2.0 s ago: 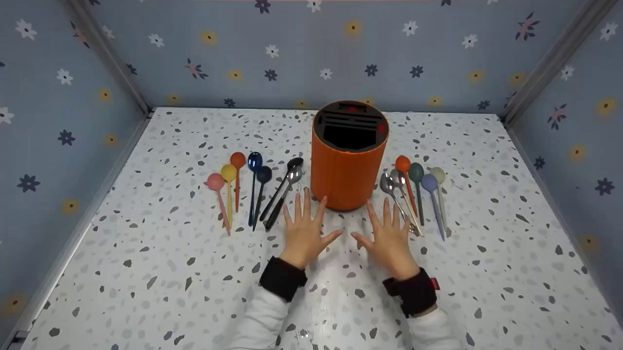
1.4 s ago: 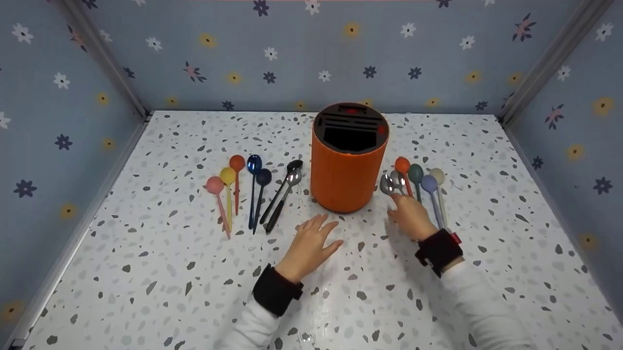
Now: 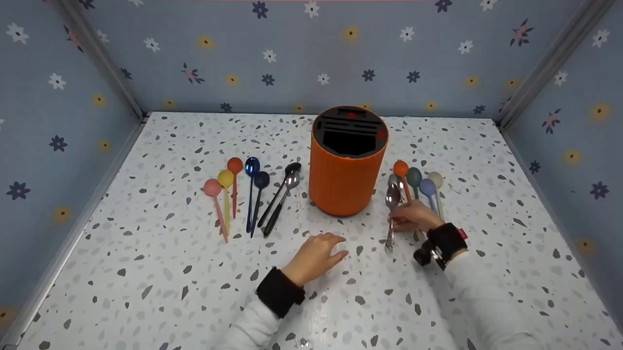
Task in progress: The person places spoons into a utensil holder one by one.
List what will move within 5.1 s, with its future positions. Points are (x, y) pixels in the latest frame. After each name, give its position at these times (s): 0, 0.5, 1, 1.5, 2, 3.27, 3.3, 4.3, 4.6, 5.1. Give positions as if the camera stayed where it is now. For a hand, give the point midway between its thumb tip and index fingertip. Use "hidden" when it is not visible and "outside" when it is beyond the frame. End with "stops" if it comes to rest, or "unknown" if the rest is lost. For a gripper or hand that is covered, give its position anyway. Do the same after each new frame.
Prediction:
all-metal silver spoon: (391, 214) (389, 221) (375, 232) (370, 239) (371, 238) (386, 182) (387, 179) (393, 103) (393, 100) (388, 106)
left hand: (340, 241) (345, 239) (354, 251) (355, 263) (357, 261) (367, 207) (367, 204) (374, 129) (373, 122) (370, 121)
right hand: (381, 212) (380, 218) (367, 230) (362, 235) (364, 234) (381, 175) (382, 172) (389, 94) (389, 89) (386, 95)

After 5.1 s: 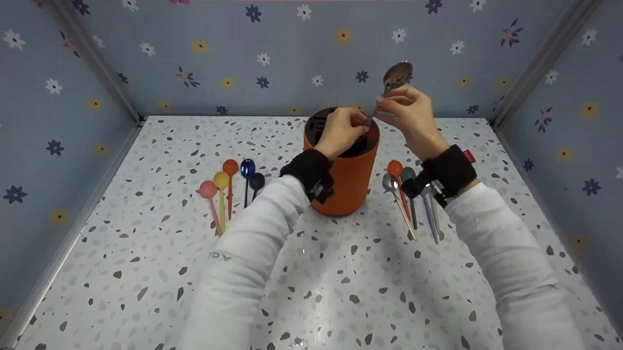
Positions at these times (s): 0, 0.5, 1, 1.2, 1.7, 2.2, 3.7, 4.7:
all-metal silver spoon: (378, 106) (377, 114) (368, 131) (363, 134) stops
left hand: (361, 121) (361, 120) (358, 127) (354, 131) (358, 153) (358, 179) (335, 212) (335, 223)
right hand: (376, 95) (373, 103) (378, 117) (389, 123) (399, 140) (399, 159) (405, 187) (399, 195)

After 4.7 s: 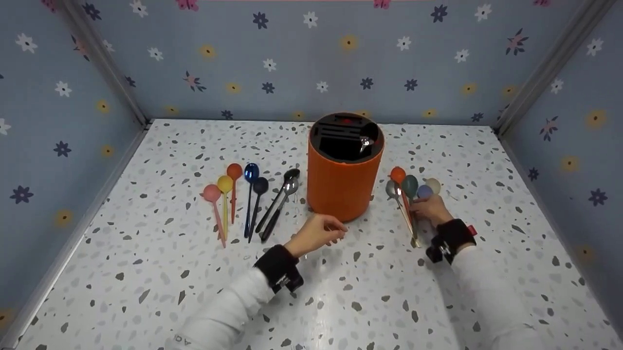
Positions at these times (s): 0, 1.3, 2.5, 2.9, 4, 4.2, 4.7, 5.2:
dark green spoon: (413, 206) (388, 211) (368, 220) (368, 222) (374, 203) (376, 198) (381, 184) (385, 170)
left hand: (338, 229) (341, 236) (350, 243) (350, 244) (354, 225) (355, 221) (360, 206) (362, 192)
right hand: (403, 202) (379, 205) (358, 221) (358, 223) (365, 203) (367, 197) (373, 183) (376, 167)

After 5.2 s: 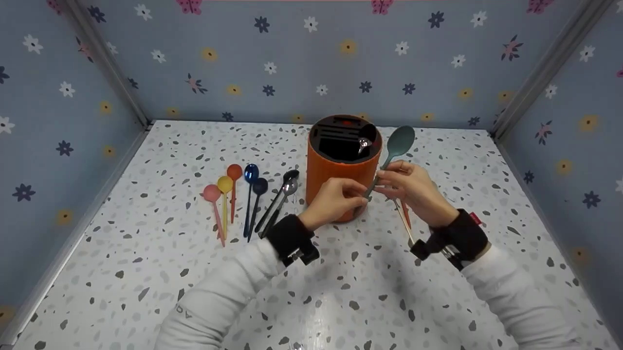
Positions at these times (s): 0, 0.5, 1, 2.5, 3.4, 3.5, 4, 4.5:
dark green spoon: (383, 169) (387, 145) (392, 124) (387, 117) (389, 124) (390, 124) (376, 146) (369, 148)
left hand: (360, 192) (363, 169) (366, 151) (363, 139) (362, 144) (362, 144) (362, 144) (355, 142)
right hand: (374, 167) (377, 143) (382, 124) (379, 115) (382, 121) (383, 121) (381, 125) (387, 138)

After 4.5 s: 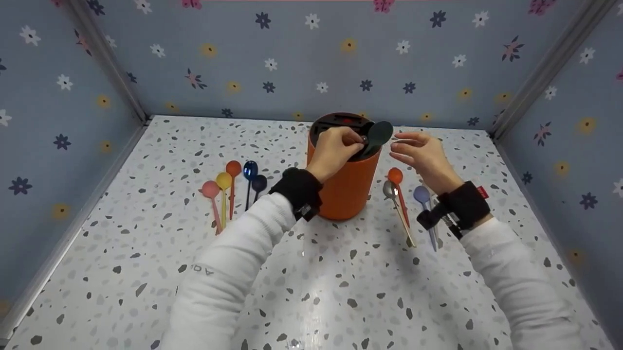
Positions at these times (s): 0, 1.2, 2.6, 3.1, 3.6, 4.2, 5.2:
metal spoon with cream handle: hidden hidden (400, 208) (398, 208) (395, 211) (393, 216) (380, 221)
left hand: (356, 140) (349, 175) (345, 213) (345, 218) (342, 223) (341, 225) (343, 232)
right hand: (387, 136) (397, 168) (388, 199) (389, 202) (386, 208) (384, 212) (372, 211)

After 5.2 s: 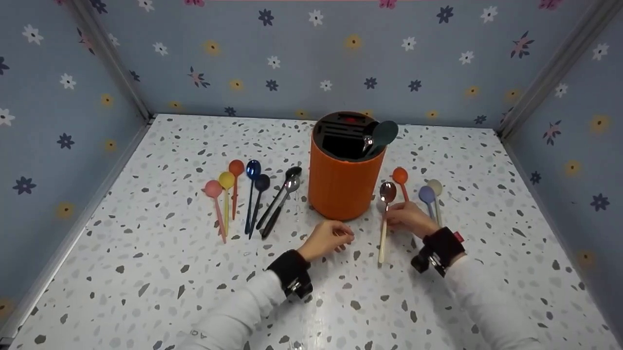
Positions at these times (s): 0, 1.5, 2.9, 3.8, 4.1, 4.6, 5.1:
metal spoon with cream handle: (385, 222) (365, 226) (369, 220) (374, 201) (377, 195) (382, 184) (386, 173)
left hand: (346, 233) (355, 246) (356, 241) (360, 223) (363, 216) (365, 206) (369, 193)
right hand: (376, 211) (361, 216) (363, 210) (370, 191) (374, 185) (378, 173) (384, 161)

